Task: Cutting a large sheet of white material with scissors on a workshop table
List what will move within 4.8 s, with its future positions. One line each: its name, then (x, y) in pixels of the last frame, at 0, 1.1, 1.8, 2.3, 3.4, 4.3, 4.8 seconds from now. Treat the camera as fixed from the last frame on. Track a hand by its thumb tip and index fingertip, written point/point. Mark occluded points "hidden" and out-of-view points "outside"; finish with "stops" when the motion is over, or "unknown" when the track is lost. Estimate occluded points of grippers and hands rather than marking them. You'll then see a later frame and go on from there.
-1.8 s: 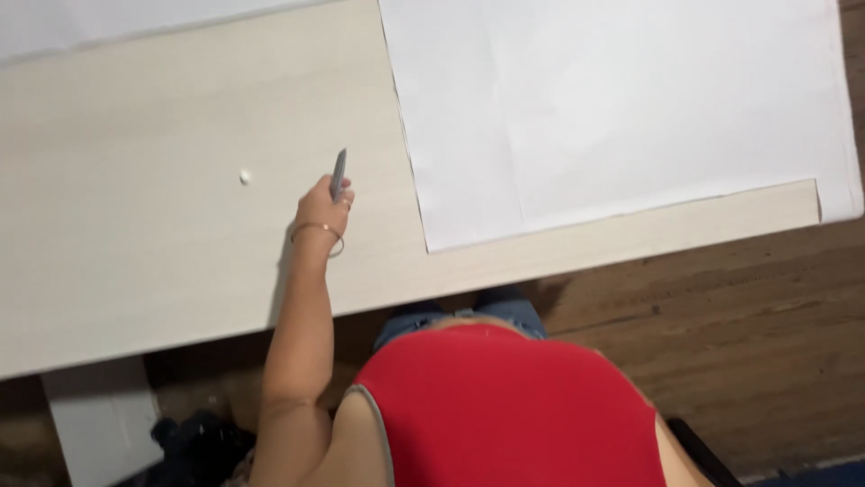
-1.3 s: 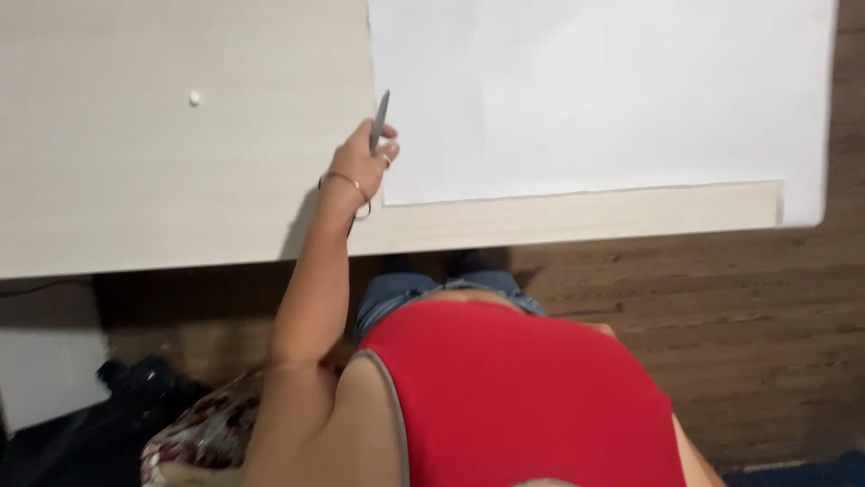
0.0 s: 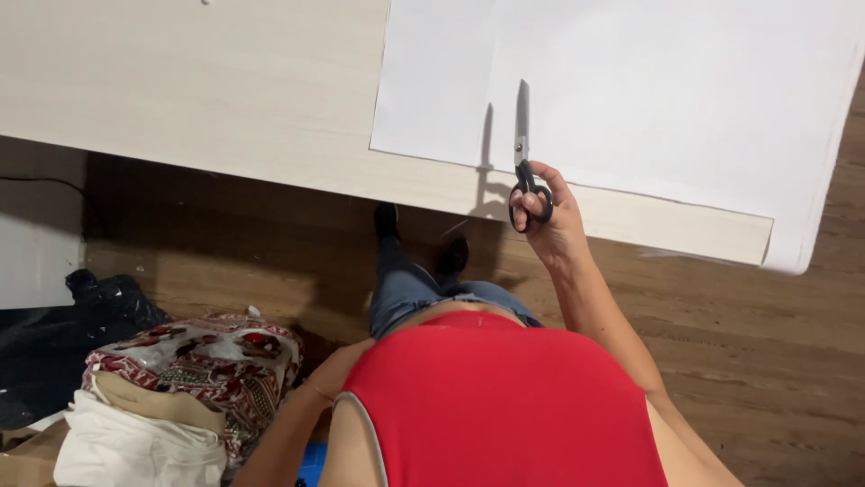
black-handled metal scissors: (523, 162) (513, 227) (472, 233) (468, 220) (470, 217) (475, 191) (476, 183)
white rectangular pattern template: (435, 57) (452, 30) (360, 8) (295, 1) stops
left hand: (378, 362)/(390, 360) (424, 50)/outside (323, 23)/outside (453, 121)/(467, 82) (441, 136)/(454, 98) (438, 140)/(449, 103) unknown
right hand: (524, 198)/(529, 168) (507, 257)/(523, 234) (468, 259)/(479, 237) (453, 253)/(475, 226) (453, 248)/(476, 222) (451, 228)/(479, 199) (452, 216)/(478, 189)

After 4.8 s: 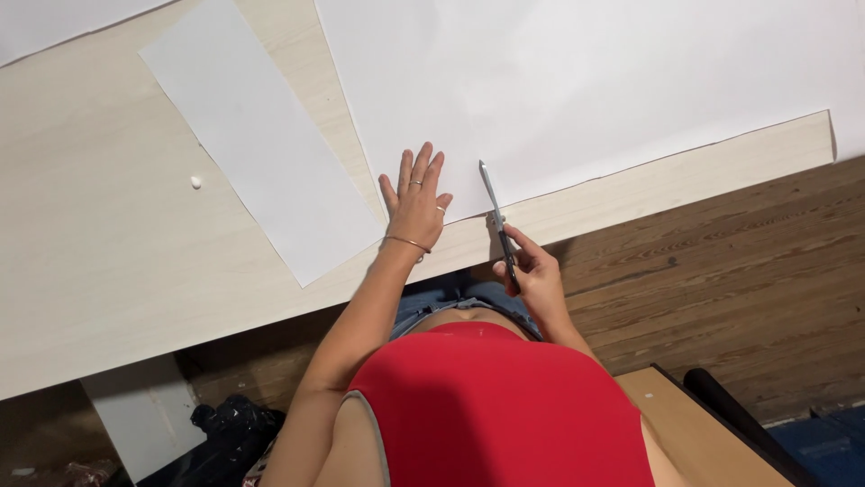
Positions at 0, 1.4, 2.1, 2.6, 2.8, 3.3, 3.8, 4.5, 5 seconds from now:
black-handled metal scissors: (500, 225) (491, 177) (482, 156) (478, 141) (475, 126) (471, 116) (467, 105) (458, 79) (455, 67)
right hand: (493, 267)/(505, 228) (480, 217)/(493, 183) (472, 196)/(487, 160) (468, 180)/(482, 147) (464, 164)/(478, 130) (463, 155)/(476, 122) (458, 145)/(471, 112) (450, 117)/(463, 88) (444, 104)/(458, 75)

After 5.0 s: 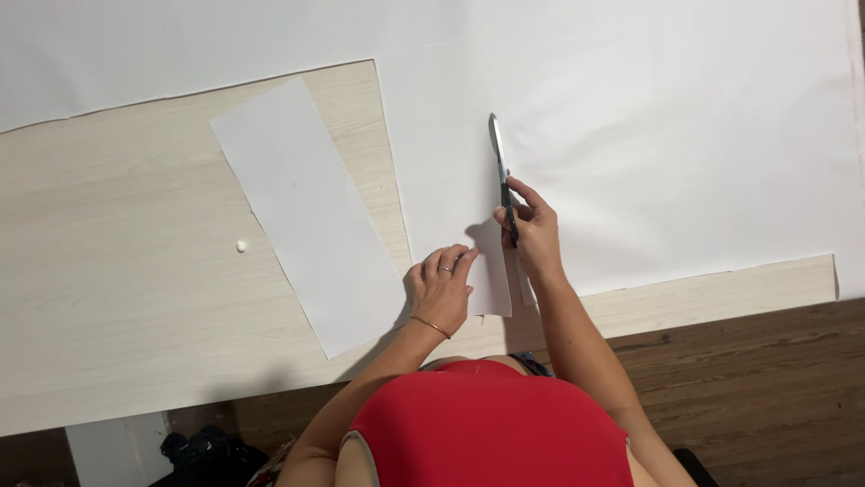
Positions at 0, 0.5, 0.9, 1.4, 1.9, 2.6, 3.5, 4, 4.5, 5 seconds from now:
black-handled metal scissors: (504, 179) (501, 166) (499, 154) (496, 141) (495, 127) (493, 113) (495, 110) (526, 81) (547, 29) (542, 12)
left hand: (469, 291)/(475, 252) (466, 293)/(475, 253) (467, 293)/(474, 254) (467, 295)/(474, 254) (468, 296)/(475, 255) (470, 297)/(475, 255) (471, 266)/(474, 244) (502, 203)/(506, 162) (500, 191)/(502, 163) (499, 188)/(501, 159)
right hand: (491, 210)/(505, 184) (490, 198)/(505, 173) (488, 184)/(502, 160) (485, 170)/(500, 148) (484, 152)/(499, 131) (482, 138)/(498, 118) (498, 129)/(503, 113) (556, 86)/(540, 79) (587, 33)/(553, 28) outside/(547, 12)

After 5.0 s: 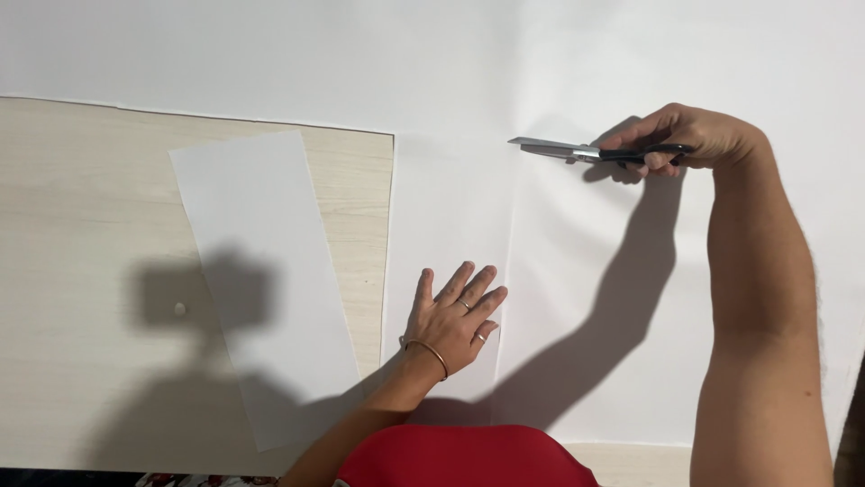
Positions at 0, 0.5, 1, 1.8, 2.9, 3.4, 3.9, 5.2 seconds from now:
black-handled metal scissors: (595, 153) (595, 153) (581, 151) (543, 149) (501, 144) (486, 142) (471, 141) outside
white rectangular piece of material: (445, 275) (445, 275) (445, 275) (445, 275) (445, 275) (445, 275) (445, 275) (433, 345)
left hand: (492, 321)/(503, 290) (493, 319)/(504, 289) (495, 320)/(503, 289) (492, 321)/(502, 290) (493, 322)/(504, 291) (493, 323)/(504, 291) (492, 323)/(504, 291) (399, 340)/(394, 331)
right hand: (648, 165)/(600, 151) (643, 171)/(603, 160) (628, 172)/(588, 158) (589, 176)/(545, 158) (539, 181)/(514, 144) (527, 176)/(504, 143) (514, 173)/(490, 140) outside/(546, 474)

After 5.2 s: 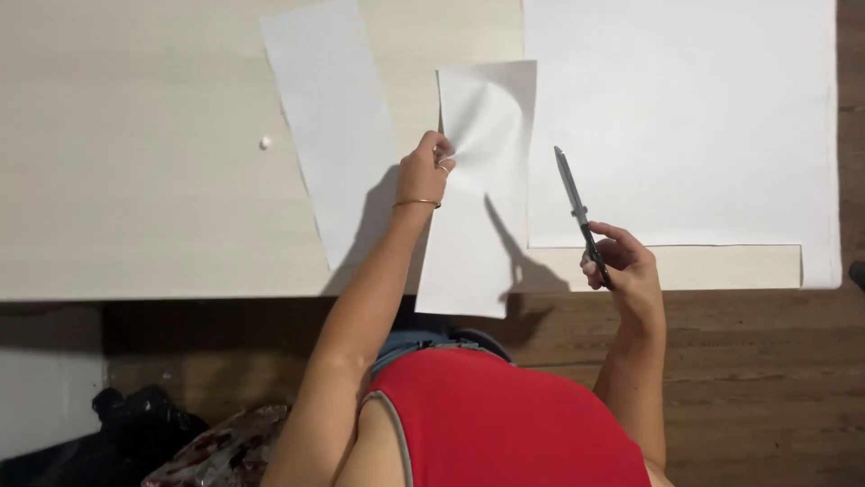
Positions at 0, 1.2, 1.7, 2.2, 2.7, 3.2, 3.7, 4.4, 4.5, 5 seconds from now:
black-handled metal scissors: (582, 219) (11, 204) (61, 189) (140, 193) (397, 294) (464, 211) (487, 214) stops
white rectangular pattern template: (338, 129) (338, 129) (338, 129) (338, 129) (338, 129) (368, 131) (446, 100) (583, 144) (580, 138) (587, 129)
white rectangular piece of material: (476, 187) outside outside outside outside hidden hidden hidden hidden hidden
left hand: (450, 163)/(447, 151) outside outside outside (318, 142)/(298, 105) (332, 112)/(324, 77) (405, 68)/(416, 15) (541, 121)/(546, 93) (545, 118)/(547, 87) (537, 85)/(544, 52)
right hand: (581, 268)/(590, 228) (28, 255)/(25, 212) (59, 239)/(73, 200) (127, 242)/(147, 206) (366, 322)/(397, 310) (443, 250)/(459, 226) (515, 212)/(506, 177) (618, 186)/(638, 157) (617, 156)/(632, 128) (621, 130)/(623, 111)

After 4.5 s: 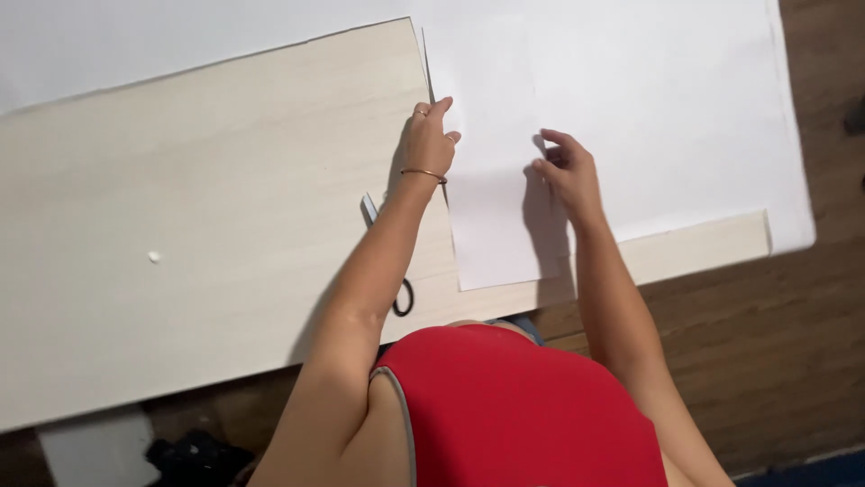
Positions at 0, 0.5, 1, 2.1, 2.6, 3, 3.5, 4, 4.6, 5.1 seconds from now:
white rectangular pattern template: (492, 152) (498, 139) (495, 136) (512, 170) (512, 172) (510, 169) (514, 169) (515, 163) stops
left hand: (455, 135)/(448, 102) (438, 103)/(436, 67) (440, 105)/(436, 70) (442, 121)/(438, 83) (450, 114)/(428, 91) (448, 114)/(427, 90) (447, 114)/(428, 92) (437, 108)/(445, 74) (442, 115)/(445, 67) (441, 114)/(443, 66)
right hand: (532, 164)/(543, 130) (531, 136)/(530, 114) (531, 138)/(538, 103) (582, 250)/(577, 238) (586, 251)/(572, 240) (587, 249)/(570, 240) (606, 255)/(603, 222) (598, 257)/(581, 247) stops

